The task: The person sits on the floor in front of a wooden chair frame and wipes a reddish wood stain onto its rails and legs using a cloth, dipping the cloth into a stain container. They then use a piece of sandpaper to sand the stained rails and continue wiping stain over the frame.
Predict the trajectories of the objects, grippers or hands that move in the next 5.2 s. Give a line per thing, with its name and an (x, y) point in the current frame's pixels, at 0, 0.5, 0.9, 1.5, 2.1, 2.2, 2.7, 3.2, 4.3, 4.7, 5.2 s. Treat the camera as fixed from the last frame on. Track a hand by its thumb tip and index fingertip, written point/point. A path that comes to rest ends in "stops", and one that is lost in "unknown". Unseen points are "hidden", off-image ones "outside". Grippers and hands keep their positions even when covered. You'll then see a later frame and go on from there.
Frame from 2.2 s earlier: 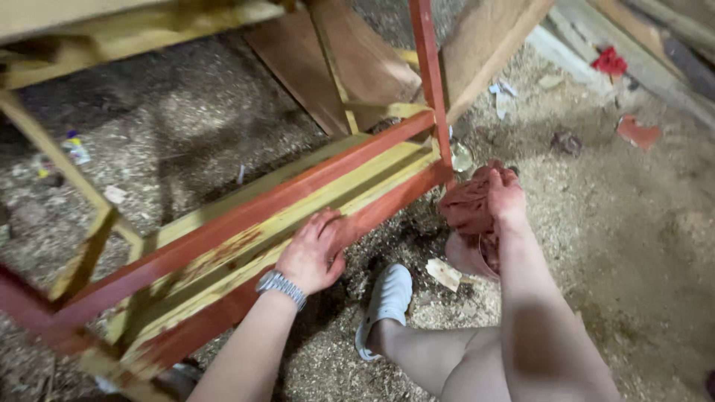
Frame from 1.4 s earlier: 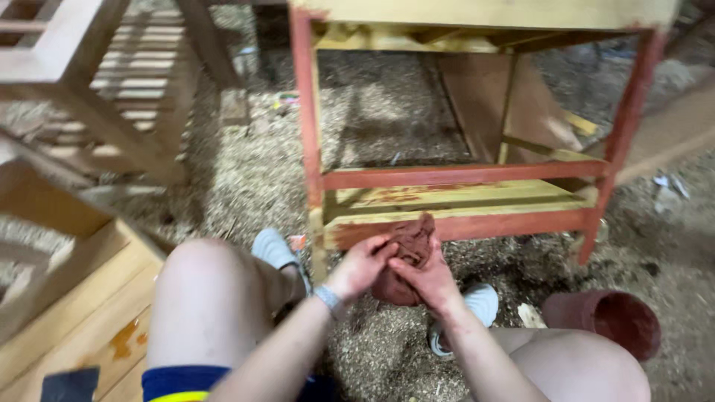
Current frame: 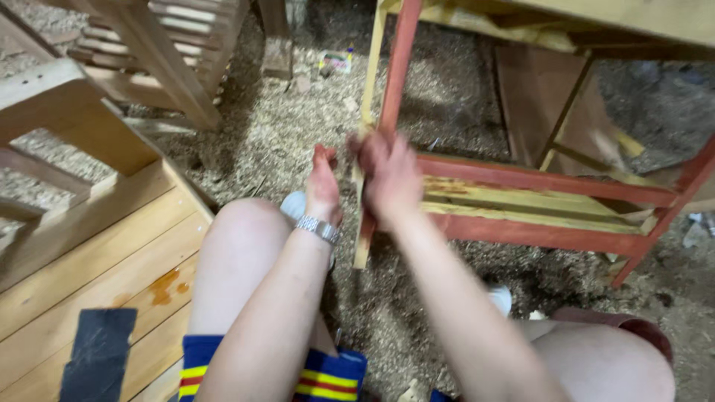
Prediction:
reddish-brown stained cloth: (369, 165) (348, 248) (357, 233) (357, 262) (544, 262) (582, 276) outside outside (655, 353) hidden hidden
left hand: (315, 144)/(335, 147) (301, 142)/(328, 143) (313, 142)/(339, 142) (338, 159)/(360, 167) (501, 242)/(503, 224) (557, 260)/(568, 241) (659, 279)/(658, 286) (694, 318)/outside (628, 305)/(620, 308) outside outside
right hand: (381, 169)/(376, 130) (363, 270)/(350, 236) (370, 255)/(361, 219) (367, 281)/(360, 252) (572, 257)/(582, 240) (621, 267)/(625, 244) outside outside (670, 379)/(686, 396) outside outside

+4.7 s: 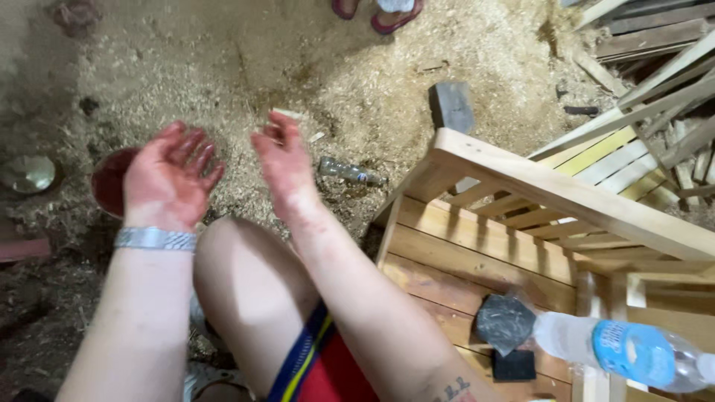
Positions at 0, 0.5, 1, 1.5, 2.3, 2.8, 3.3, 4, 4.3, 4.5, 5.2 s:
left hand: (171, 135)/(181, 126) (143, 125)/(150, 110) (88, 103)/(97, 97) outside (54, 1)/(68, 6) outside/(102, 1) (96, 12)/(108, 21) (78, 3)/(93, 11) outside outside/(55, 3) outside
right hand: (255, 134)/(269, 112) (247, 71)/(252, 50) (159, 48)/(172, 37) outside outside outside outside outside outside outside outside

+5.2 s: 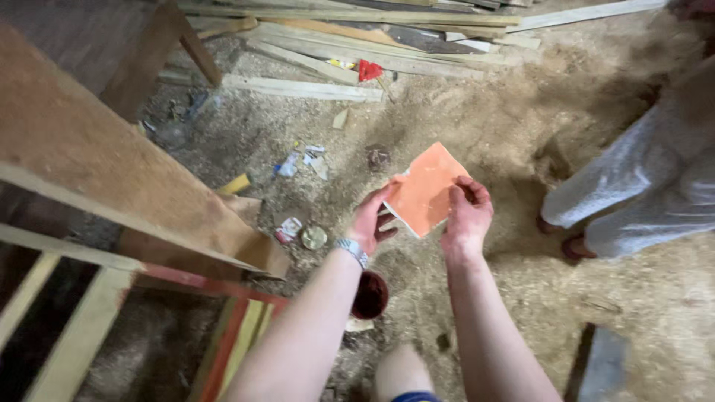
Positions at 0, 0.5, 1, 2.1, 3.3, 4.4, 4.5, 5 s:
orange sandpaper sheet: (426, 189) (399, 224) (339, 280) outside outside outside outside outside
left hand: (385, 190)/(390, 189) (378, 221)/(376, 211) (335, 304)/(336, 295) outside outside outside outside outside
right hand: (454, 188)/(462, 180) (412, 218)/(428, 201) (357, 259)/(352, 240) outside outside outside outside outside

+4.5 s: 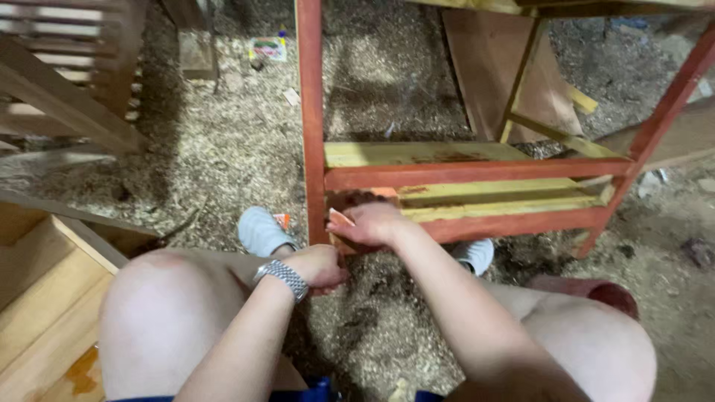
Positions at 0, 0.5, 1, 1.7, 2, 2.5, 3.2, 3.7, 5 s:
orange sandpaper sheet: (360, 208) (373, 200) (374, 208) (360, 208) (371, 205) (407, 246) (405, 227) (427, 258) (455, 201)
left hand: (339, 282)/(333, 286) (292, 230)/(290, 228) (301, 224)/(313, 213) (288, 202)/(307, 212) (303, 217)/(300, 214) (389, 228)/(381, 226) (390, 223)/(397, 206) (416, 251)/(390, 253) (320, 252)/(313, 232)
right hand: (341, 218)/(359, 221) (331, 213)/(338, 220) (329, 213)/(337, 221) (351, 210)/(352, 214) (393, 219)/(393, 211) (441, 212)/(412, 204) (443, 220)/(442, 205) (442, 236)/(407, 223) (445, 221)/(446, 221)

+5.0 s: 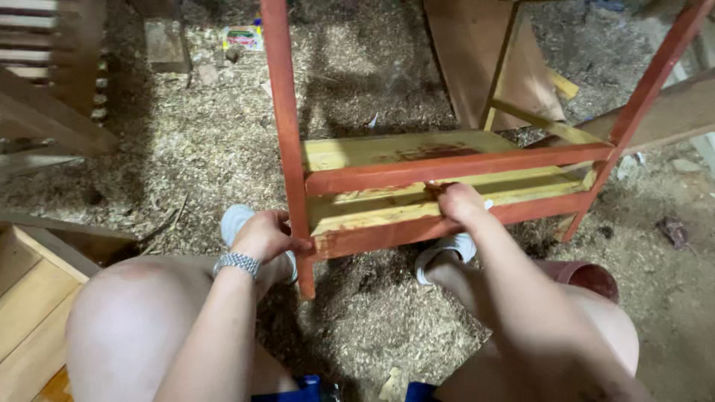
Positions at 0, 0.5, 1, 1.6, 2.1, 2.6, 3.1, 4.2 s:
orange sandpaper sheet: (440, 191) (450, 190) (469, 201) (468, 188) hidden hidden hidden (547, 200)
left hand: (305, 249)/(298, 229) (303, 247)/(300, 230) (300, 242)/(296, 225) (309, 237)/(282, 230) (361, 262)/(356, 202) (372, 247)/(371, 208) (371, 251)/(370, 215) (387, 256)/(372, 212)
right hand: (431, 211)/(432, 211) (448, 199)/(450, 203) (436, 195)/(437, 201) (458, 197)/(454, 189) (471, 198)/(465, 189) (471, 202)/(471, 202) (485, 207)/(487, 206) (509, 198)/(510, 185)

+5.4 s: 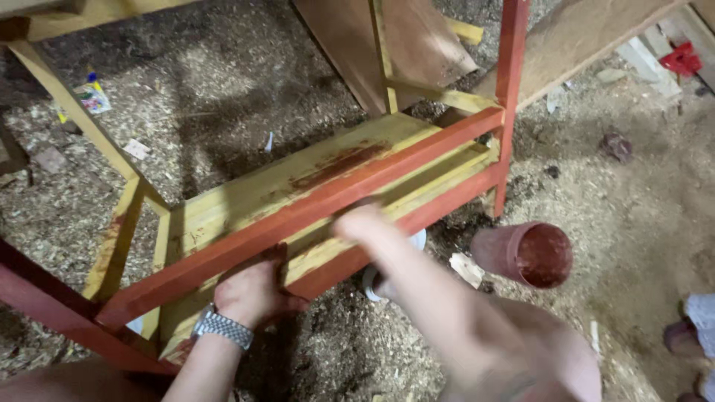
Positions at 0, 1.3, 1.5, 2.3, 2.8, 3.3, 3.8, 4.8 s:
left hand: (305, 310)/(283, 252) (307, 317)/(287, 243) (307, 314)/(289, 233) (307, 312)/(286, 248) (311, 311)/(289, 243) (310, 315)/(289, 258) (307, 313)/(289, 246) (306, 314)/(285, 243)
right hand: (342, 221)/(334, 204) (414, 177)/(412, 155) (417, 170)/(417, 148) (385, 191)/(383, 167) (364, 204)/(360, 179) (352, 207)/(348, 180) (412, 172)/(413, 149) (435, 156)/(435, 141)

